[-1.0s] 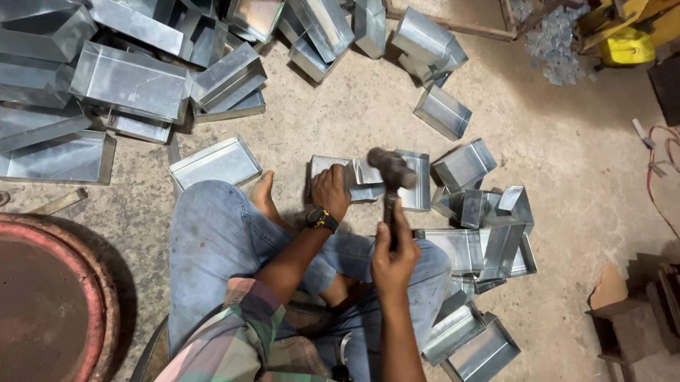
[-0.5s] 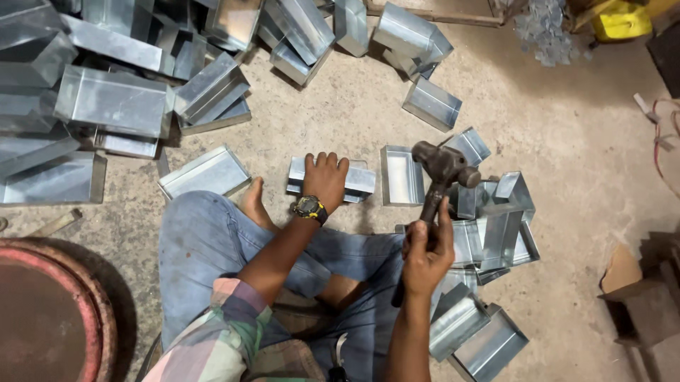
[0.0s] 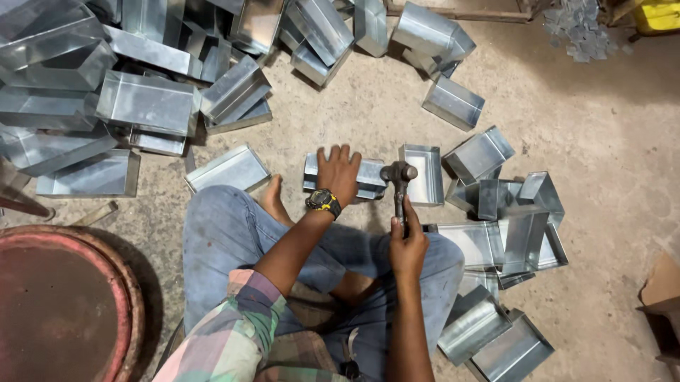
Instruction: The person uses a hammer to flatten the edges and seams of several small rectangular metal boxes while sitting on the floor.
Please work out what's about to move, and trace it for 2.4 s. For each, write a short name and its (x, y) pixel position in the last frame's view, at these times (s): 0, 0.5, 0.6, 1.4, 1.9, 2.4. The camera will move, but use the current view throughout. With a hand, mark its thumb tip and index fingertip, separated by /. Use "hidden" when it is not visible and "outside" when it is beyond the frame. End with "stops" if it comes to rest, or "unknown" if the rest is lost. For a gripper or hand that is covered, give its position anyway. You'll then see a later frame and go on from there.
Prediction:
ball-peen hammer: (399, 192) (427, 192) (439, 189) (399, 180) (441, 183) (383, 191)
small rectangular sheet-metal box: (345, 176) (342, 162) (347, 169) (352, 166) (350, 155) (356, 178)
left hand: (348, 179)/(354, 161) (336, 155)/(340, 147) (349, 153)/(350, 149) (352, 153)/(350, 148) (346, 155)/(348, 140) (331, 189)/(326, 170)
right hand: (395, 221)/(408, 199) (417, 221)/(436, 196) (428, 220)/(451, 194) (396, 212)/(407, 187) (423, 214)/(445, 193) (373, 222)/(389, 196)

